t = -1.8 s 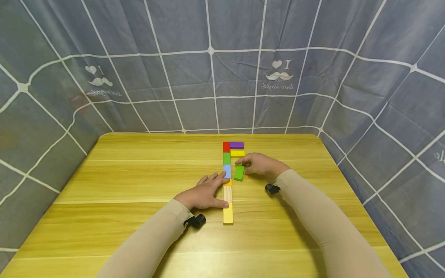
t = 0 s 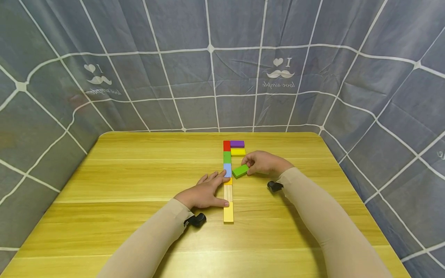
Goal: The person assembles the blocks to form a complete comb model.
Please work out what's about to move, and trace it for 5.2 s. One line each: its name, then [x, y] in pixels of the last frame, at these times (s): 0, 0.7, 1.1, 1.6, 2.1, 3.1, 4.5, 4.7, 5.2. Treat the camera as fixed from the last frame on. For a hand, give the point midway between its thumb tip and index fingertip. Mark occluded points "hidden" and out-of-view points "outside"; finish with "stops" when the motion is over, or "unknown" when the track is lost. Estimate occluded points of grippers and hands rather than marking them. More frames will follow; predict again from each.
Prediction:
right hand: [242, 171] [241, 166] [241, 165] [240, 165] [240, 165] [240, 165] [242, 164] [245, 163] [254, 166]

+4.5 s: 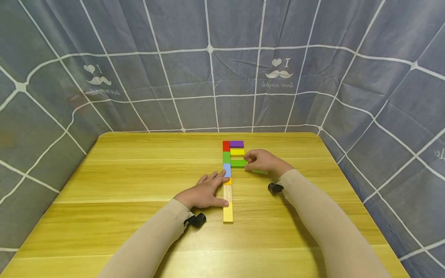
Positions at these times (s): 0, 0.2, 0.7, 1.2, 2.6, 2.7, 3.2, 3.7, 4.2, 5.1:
light lime-green rectangular block: [260, 170] [260, 170] [260, 170] [261, 168] [261, 168] [261, 168] [261, 168] [261, 167] [256, 167] [243, 175]
right hand: [241, 164] [244, 163] [253, 166] [259, 170] [260, 171] [260, 171] [260, 171] [260, 170] [255, 170] [243, 178]

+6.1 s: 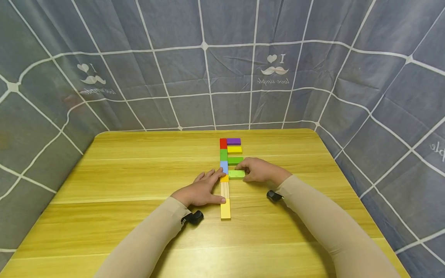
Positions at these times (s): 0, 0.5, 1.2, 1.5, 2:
right hand: [236, 176] [237, 177] [237, 176] [240, 174] [246, 172]

